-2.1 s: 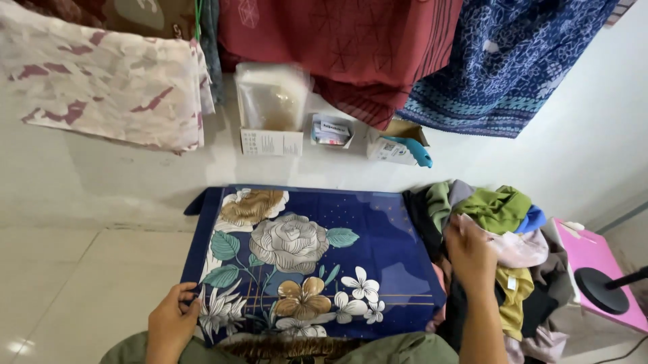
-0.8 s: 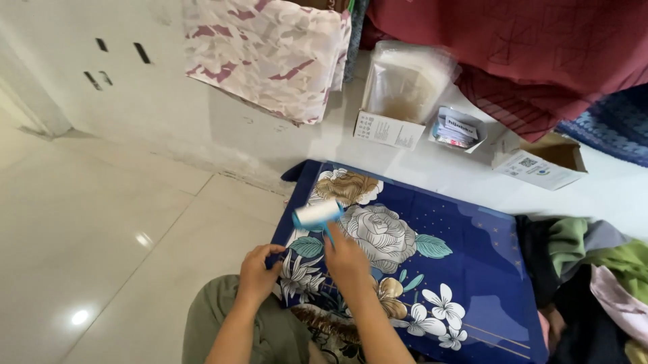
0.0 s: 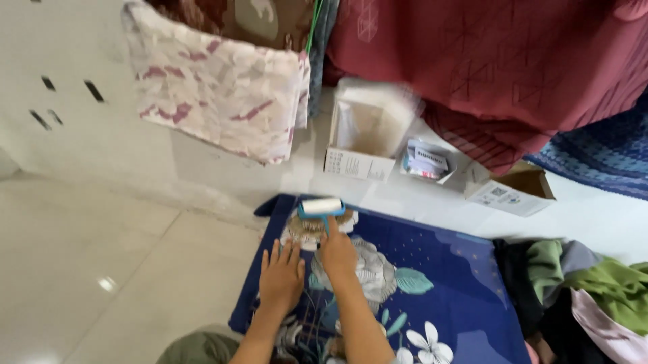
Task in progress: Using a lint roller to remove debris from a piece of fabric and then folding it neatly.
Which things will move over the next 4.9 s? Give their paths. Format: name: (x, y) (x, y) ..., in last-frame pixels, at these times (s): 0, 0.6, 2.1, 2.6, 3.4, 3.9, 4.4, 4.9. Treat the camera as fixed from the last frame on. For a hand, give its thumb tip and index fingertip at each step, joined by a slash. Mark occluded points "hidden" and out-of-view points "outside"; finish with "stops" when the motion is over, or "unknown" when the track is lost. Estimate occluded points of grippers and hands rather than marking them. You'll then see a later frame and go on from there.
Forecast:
blue lint roller: (323, 212) (371, 300) (398, 286) (429, 295) outside (456, 244) outside (489, 257)
left hand: (302, 262)/(296, 242) (304, 263)/(296, 243) (312, 273)/(307, 246) (312, 276)/(308, 251) stops
right hand: (326, 238)/(331, 218) (369, 327)/(377, 299) (399, 331)/(409, 305) (430, 333)/(443, 310) outside (460, 270)/(469, 254) outside (492, 285)/(503, 268)

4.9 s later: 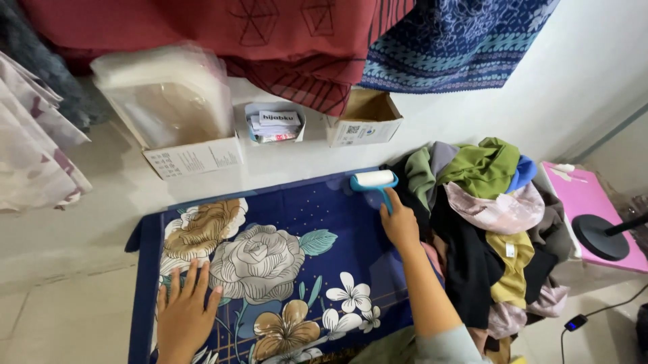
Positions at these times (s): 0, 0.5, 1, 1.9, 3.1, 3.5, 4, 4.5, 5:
blue lint roller: (377, 184) (384, 184) (375, 107) (372, 125) (372, 125) (372, 125) (374, 120) (341, 220) (192, 309)
navy floral patterned scarf: (292, 273) (292, 273) (292, 273) (288, 275) (274, 243) (280, 257) stops
left hand: (220, 291)/(205, 265) (221, 289)/(204, 262) (148, 316)/(146, 309) outside (124, 316)/(129, 321) (142, 343)/(134, 340) (191, 299)/(183, 279) (167, 299)/(176, 278) (125, 314)/(163, 278)
right hand: (384, 210)/(388, 191) (407, 217)/(410, 193) (405, 136)/(407, 110) (420, 310)/(421, 305) (409, 237)/(407, 240) (404, 261)/(411, 261) (375, 128)/(392, 108) (379, 247)/(371, 230) (230, 300)/(204, 296)

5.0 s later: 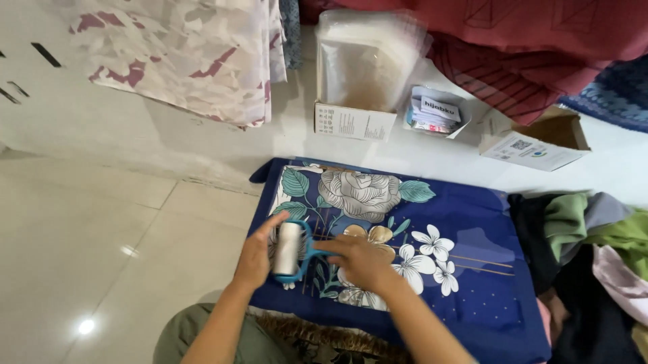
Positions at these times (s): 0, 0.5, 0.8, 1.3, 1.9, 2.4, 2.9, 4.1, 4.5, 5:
blue lint roller: (298, 251) (529, 302) (416, 272) (417, 275) (521, 320) (494, 208) (533, 329) (565, 144) stops
navy floral patterned scarf: (390, 243) (390, 243) (390, 243) (390, 243) (390, 243) (390, 243) (390, 243) (390, 243) (389, 235) (384, 218)
left hand: (259, 231)/(288, 215) (304, 255)/(299, 226) (303, 253)/(298, 225) (299, 251)/(297, 224) (302, 251)/(300, 224) (302, 249)/(300, 221) (303, 250)/(304, 224) (271, 260)/(272, 252) (277, 230)/(272, 227) (279, 190)/(266, 190)
right hand: (335, 258)/(316, 245) (583, 326)/(553, 300) (460, 286)/(436, 266) (466, 288)/(440, 269) outside/(549, 330) (493, 238)/(503, 219) outside/(553, 349) (560, 262)/(553, 240) (497, 336)/(493, 316) (505, 240)/(503, 229)

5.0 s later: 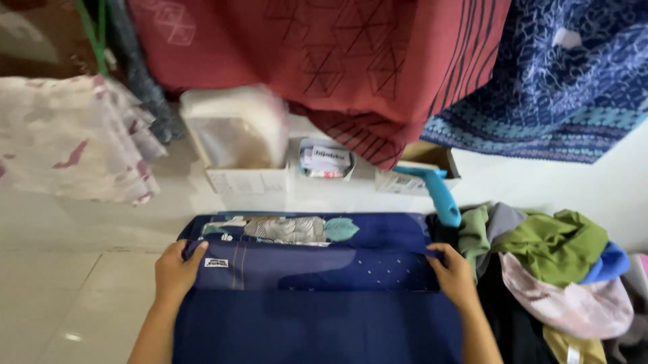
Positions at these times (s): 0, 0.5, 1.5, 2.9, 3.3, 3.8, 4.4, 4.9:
blue lint roller: (432, 185) (432, 185) (432, 185) (432, 185) (432, 185) (432, 185) (432, 185) (417, 159)
navy floral patterned scarf: (316, 258) (315, 251) outside (314, 287) (313, 294) (309, 317) (318, 335) (312, 328)
left hand: (204, 248)/(192, 249) (218, 234)/(209, 235) outside (217, 217)/(207, 223) (219, 223)/(204, 222) (170, 347)/(165, 339) outside/(177, 349) (183, 360)/(177, 340)
right hand: (431, 261)/(428, 251) (412, 242)/(417, 243) outside (418, 227)/(424, 231) (417, 228)/(426, 232) (452, 362)/outside outside (430, 168)/(439, 154)

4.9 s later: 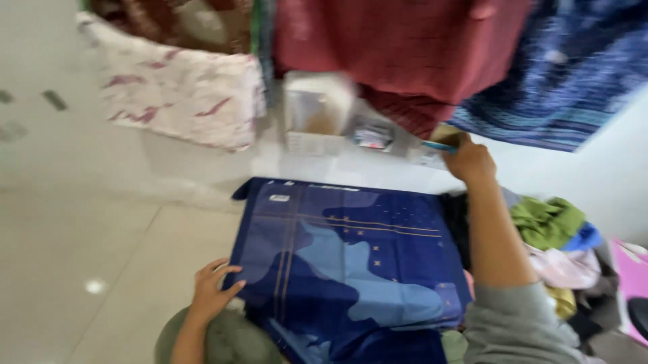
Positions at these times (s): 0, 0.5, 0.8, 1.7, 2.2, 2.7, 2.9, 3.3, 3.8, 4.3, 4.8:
blue lint roller: (443, 147) (320, 279) (266, 235) (302, 220) (320, 269) (323, 214) (321, 200) (367, 325) (344, 197) (388, 332) (367, 207)
left hand: (244, 286)/(239, 270) (241, 281)/(238, 265) (239, 275)/(236, 263) (274, 247)/(266, 230) (275, 246)/(268, 227) (275, 247)/(269, 230) (273, 247)/(265, 229) (276, 250)/(268, 231) (271, 249)/(264, 231) stops
right hand: (453, 153)/(460, 145) (348, 304)/(340, 280) (277, 255)/(275, 239) (305, 245)/(306, 226) (325, 304)/(325, 279) (320, 237)/(326, 219) (318, 217)/(324, 201) (372, 354)/(375, 334) (339, 214)/(347, 199) (397, 363)/(397, 339) (369, 227)/(375, 206)

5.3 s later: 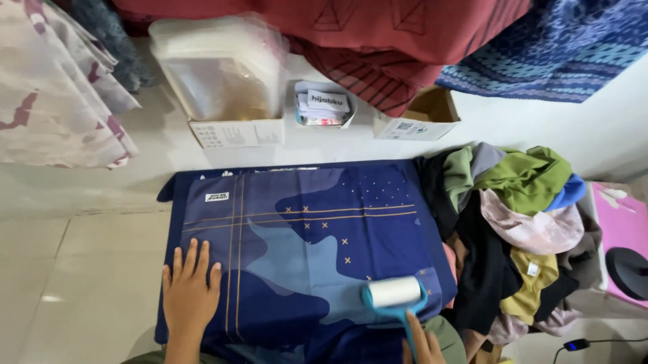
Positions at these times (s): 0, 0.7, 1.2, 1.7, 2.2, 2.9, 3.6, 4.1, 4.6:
blue lint roller: (397, 301) (389, 244) (420, 213) (420, 184) (460, 115) (438, 126) stops
navy floral patterned scarf: (312, 268) (312, 268) (312, 268) (312, 268) (312, 268) (317, 284) (318, 283) (322, 301) (312, 244)
left hand: (219, 268)/(203, 246) (217, 268)/(201, 244) (224, 269)/(208, 246) (226, 259)/(212, 238) (210, 252)/(195, 233) (178, 363)/(172, 362) (188, 343)/(183, 340) (141, 326)/(158, 324) (159, 168)/(158, 169)
right hand: (405, 345)/(411, 318) (398, 288)/(400, 255) (426, 244)/(431, 220) (435, 223)/(443, 197) (472, 159)/(478, 127) (460, 301)/(456, 298) (432, 309)/(432, 315) (471, 282)/(466, 287) (435, 161)/(433, 163)

